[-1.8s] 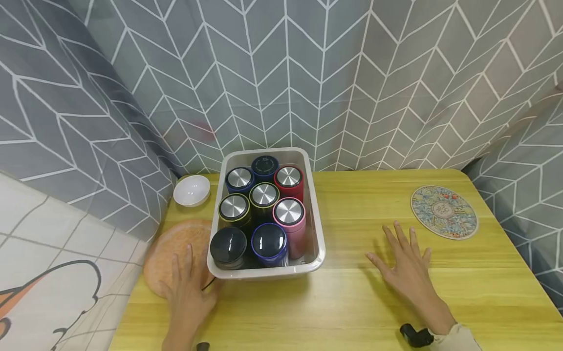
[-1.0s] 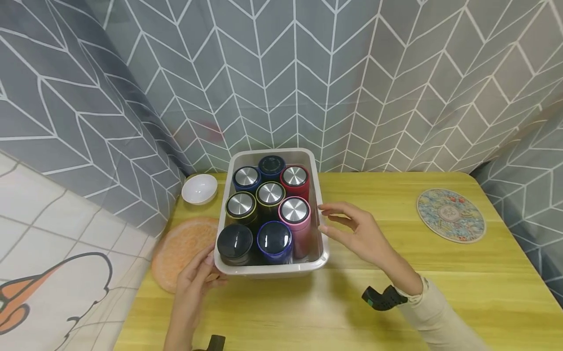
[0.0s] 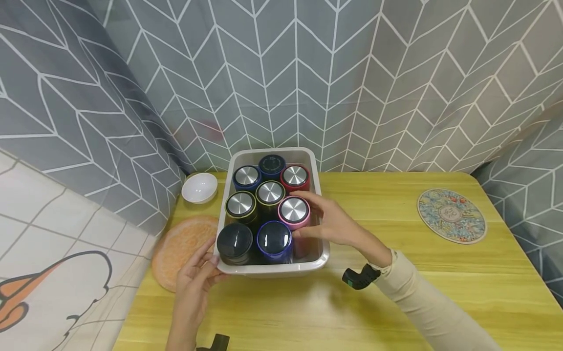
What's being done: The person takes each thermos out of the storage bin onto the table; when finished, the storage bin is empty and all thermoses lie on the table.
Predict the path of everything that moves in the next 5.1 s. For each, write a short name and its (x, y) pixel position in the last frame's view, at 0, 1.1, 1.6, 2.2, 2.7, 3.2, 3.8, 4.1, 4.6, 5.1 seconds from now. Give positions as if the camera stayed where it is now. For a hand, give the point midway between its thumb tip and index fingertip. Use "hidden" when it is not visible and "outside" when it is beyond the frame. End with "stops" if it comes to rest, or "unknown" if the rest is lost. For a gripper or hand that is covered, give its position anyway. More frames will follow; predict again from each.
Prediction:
pink thermos: (296, 223) (302, 217) (317, 194) (360, 168) (381, 177) (400, 179) stops
right hand: (289, 216) (297, 205) (322, 182) (377, 151) (391, 155) (412, 157) (420, 155) (422, 154) (426, 153) (403, 154)

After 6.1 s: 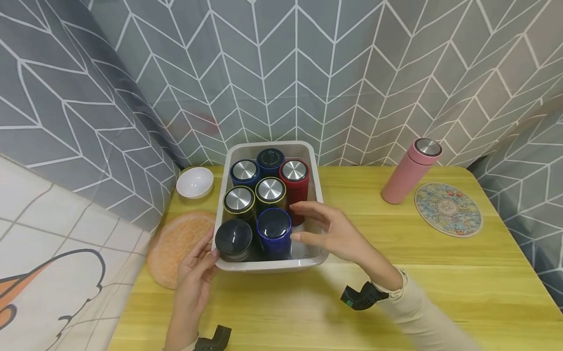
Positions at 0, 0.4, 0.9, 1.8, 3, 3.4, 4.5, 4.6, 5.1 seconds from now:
glossy blue thermos with black lid: (274, 233) (274, 233) (275, 233) (276, 234) (326, 186) (359, 169) (362, 180) (363, 179) (372, 170)
right hand: (290, 222) (278, 227) (268, 232) (269, 235) (325, 175) (359, 152) (362, 161) (366, 160) (374, 153)

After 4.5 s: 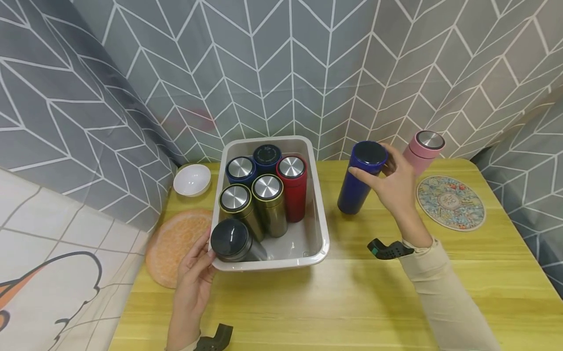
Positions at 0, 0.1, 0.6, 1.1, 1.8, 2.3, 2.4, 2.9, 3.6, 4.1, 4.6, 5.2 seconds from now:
glossy blue thermos with black lid: (361, 177) (362, 176) (372, 165) stops
right hand: (362, 157) (365, 156) (375, 148) (382, 147) (380, 147) (379, 146) (383, 145) (366, 141) (305, 166) (293, 169) (286, 172) (286, 172)

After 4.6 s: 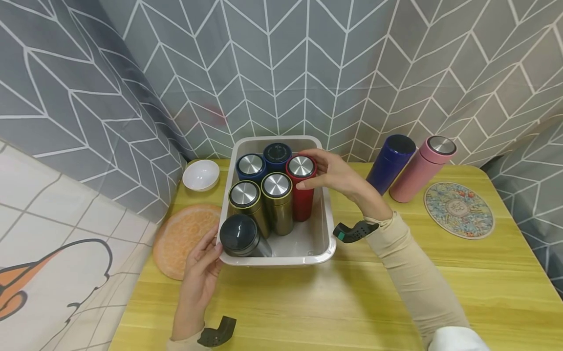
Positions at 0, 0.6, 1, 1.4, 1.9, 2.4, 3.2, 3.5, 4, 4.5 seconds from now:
red thermos: (303, 188) (302, 187) (302, 188) (305, 186) (308, 180) (316, 170) (347, 156) (358, 152) (361, 158) (350, 164)
right hand: (295, 171) (295, 171) (295, 171) (299, 170) (305, 159) (316, 147) (354, 123) (371, 116) (369, 127) (352, 138)

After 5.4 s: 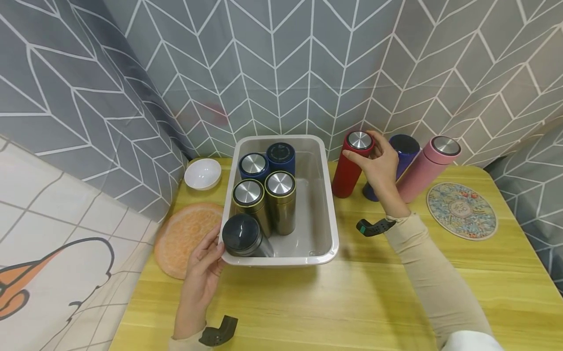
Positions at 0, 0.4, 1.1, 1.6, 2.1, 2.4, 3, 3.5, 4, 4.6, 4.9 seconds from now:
right hand: (352, 141) (353, 140) (355, 140) (348, 130) (313, 147) (294, 165) (282, 181) (276, 188) (275, 190) (278, 188) (283, 187)

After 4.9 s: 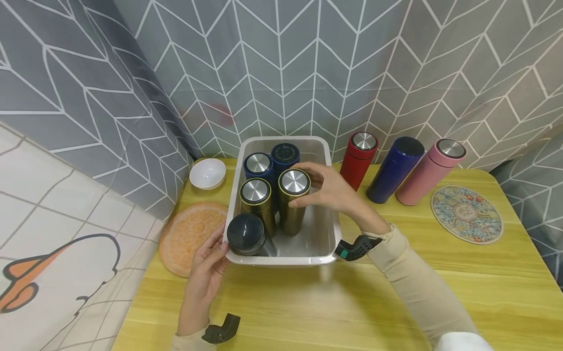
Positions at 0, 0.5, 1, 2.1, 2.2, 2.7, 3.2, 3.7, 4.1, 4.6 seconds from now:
gold thermos: (293, 201) (305, 193) (335, 175) (404, 183) (407, 187) (419, 197) (431, 197) (434, 197) stops
right hand: (287, 187) (306, 178) (344, 154) (420, 159) (419, 164) (428, 171) (442, 175) (448, 177) (453, 179) (454, 179)

